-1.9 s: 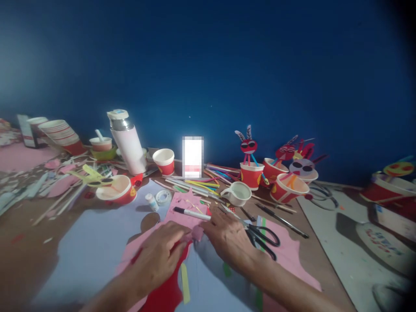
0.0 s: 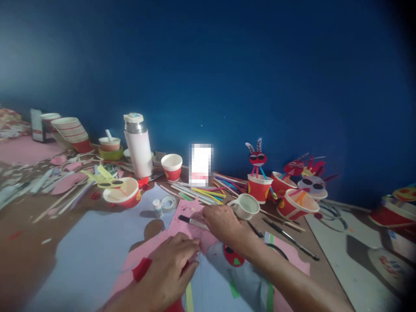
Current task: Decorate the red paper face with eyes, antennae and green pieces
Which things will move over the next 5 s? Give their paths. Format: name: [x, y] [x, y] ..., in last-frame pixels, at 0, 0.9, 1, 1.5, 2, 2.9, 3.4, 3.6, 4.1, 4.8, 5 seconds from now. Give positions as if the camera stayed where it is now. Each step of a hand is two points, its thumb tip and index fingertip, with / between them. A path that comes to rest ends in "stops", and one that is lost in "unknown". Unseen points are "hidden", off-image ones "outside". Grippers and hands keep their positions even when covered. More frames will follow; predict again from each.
left hand: [194, 260]/[202, 256] [196, 260]/[202, 256] [195, 260]/[203, 255] [194, 259]/[202, 255] [196, 260]/[202, 255] [194, 259]/[199, 261] [195, 260]/[203, 252] [195, 259]/[202, 254] [195, 261]/[202, 254] [192, 255]/[198, 244] [188, 255]/[195, 255]

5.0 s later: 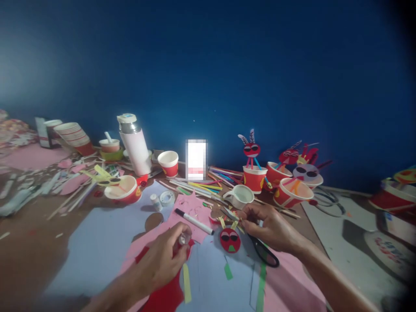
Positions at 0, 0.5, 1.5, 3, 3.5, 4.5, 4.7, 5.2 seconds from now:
red paper face with yellow antennae: [230, 240] [230, 240] [230, 240] [230, 240] [230, 240] [229, 238] [221, 232] [216, 251]
left hand: [183, 242]/[190, 241] [198, 214]/[195, 209] [223, 231]/[216, 238] [152, 239]/[160, 231] [214, 215]/[216, 215] [202, 245]/[207, 250] [205, 239]/[202, 224] [211, 242]/[208, 255]
right hand: [245, 222]/[244, 226] [258, 222]/[256, 223] [221, 233]/[222, 231] outside [235, 241]/[233, 250] [229, 218]/[220, 219] [231, 223]/[227, 226] [221, 236]/[220, 237]

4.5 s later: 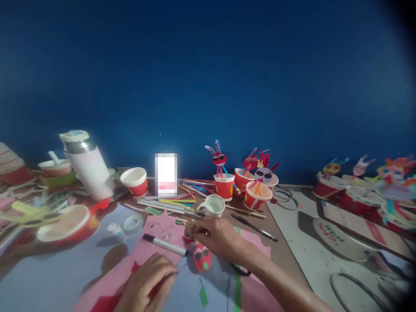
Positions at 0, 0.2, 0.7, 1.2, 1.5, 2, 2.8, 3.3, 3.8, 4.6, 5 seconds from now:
red paper face with yellow antennae: [202, 257] [192, 253] [186, 280] [174, 270] [171, 265] [170, 279] [171, 280] [145, 294] [165, 287] [168, 291] [168, 291]
small green paper piece: [203, 296] [203, 296] [203, 296] [203, 296] [203, 296] [203, 296] [203, 296] [203, 296] [203, 296] outside outside
left hand: [170, 276]/[176, 281] [174, 268]/[172, 249] [179, 270]/[176, 289] [170, 260]/[171, 267] [165, 258]/[165, 268] [163, 258]/[159, 277] [153, 275]/[151, 290] [131, 289]/[125, 307] [155, 287]/[153, 291] outside outside
right hand: [200, 235]/[192, 238] [200, 242]/[197, 246] [189, 261]/[187, 263] [188, 233]/[185, 239] [182, 254]/[186, 263] [180, 264]/[184, 274] [181, 265]/[186, 273] [196, 243]/[194, 251] [206, 291]/[201, 281] outside [201, 295]/[197, 302]

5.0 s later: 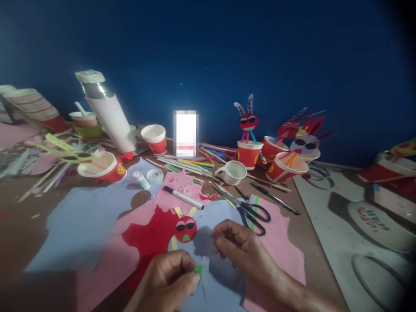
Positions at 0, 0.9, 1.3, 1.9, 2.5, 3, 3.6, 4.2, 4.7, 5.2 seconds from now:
small green paper piece: [198, 271] [207, 261] [185, 221] [175, 212] [189, 194] [202, 200] [205, 205] [205, 206] [203, 207] [201, 211]
black-handled scissors: [242, 206] [242, 206] [241, 208] [244, 211] [238, 209] [227, 227] [223, 228] [223, 230] [222, 231] [220, 232]
left hand: [199, 275]/[191, 284] [209, 266]/[198, 275] [185, 224]/[185, 235] [173, 213]/[172, 216] [185, 197]/[184, 203] [198, 202]/[196, 206] [203, 207]/[205, 212] [203, 209]/[203, 215] [201, 208]/[202, 215] [201, 208]/[200, 217]
right hand: [216, 240]/[213, 244] [216, 263]/[221, 271] [259, 209]/[251, 203] [262, 220]/[250, 212] [249, 248]/[233, 225] [241, 266]/[220, 229] [229, 265]/[218, 233] [227, 263]/[220, 242] [225, 262]/[225, 246] [222, 259]/[227, 247]

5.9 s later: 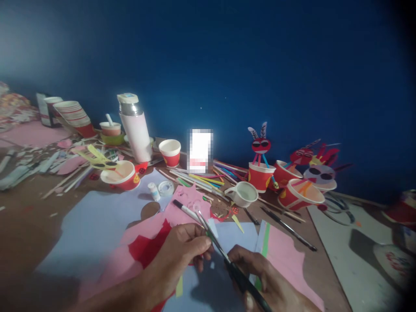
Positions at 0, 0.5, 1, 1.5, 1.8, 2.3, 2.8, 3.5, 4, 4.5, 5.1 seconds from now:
small green paper piece: [209, 237] [210, 237] [211, 241] [210, 243] [208, 243] [213, 247] [212, 239] [228, 273] [226, 275] [206, 233] [205, 235]
black-handled scissors: [229, 263] [230, 266] [230, 268] [231, 267] [236, 261] [244, 242] [250, 241] [246, 247] [241, 246] [227, 266] [226, 267]
left hand: [211, 241]/[210, 248] [210, 240]/[210, 249] [209, 241]/[208, 250] [209, 242]/[206, 251] [208, 244]/[207, 254] [213, 247]/[213, 258] [212, 242]/[211, 252] [227, 278]/[224, 285] [221, 271]/[218, 274] [203, 236]/[206, 241] [206, 239]/[207, 244]
right hand: [234, 305]/[236, 284] [241, 306]/[236, 286] [238, 308]/[238, 288] [240, 307]/[237, 285] [246, 300]/[241, 279] [245, 264]/[243, 250] [250, 275]/[244, 260] [233, 281]/[236, 248] [229, 282]/[235, 251] [228, 296]/[230, 279] [225, 294]/[226, 282]

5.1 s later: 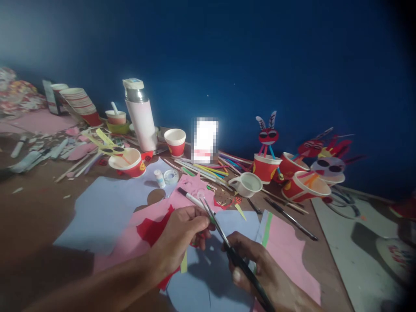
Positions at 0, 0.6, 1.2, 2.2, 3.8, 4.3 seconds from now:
red paper face with yellow antennae: [202, 232] [202, 232] [202, 232] [202, 232] [193, 236] [208, 237]
black-handled scissors: [229, 248] [231, 249] [231, 248] [250, 224] [254, 226] [254, 226]
left hand: [211, 222]/[211, 227] [214, 225]/[215, 231] [212, 224]/[212, 229] [209, 219]/[213, 227] [186, 240]/[190, 234] [193, 231]/[189, 232]
right hand: [228, 271]/[229, 261] [229, 272]/[228, 260] [226, 272]/[228, 261] [261, 238]/[259, 226] [208, 245]/[210, 232] [204, 246]/[210, 232]

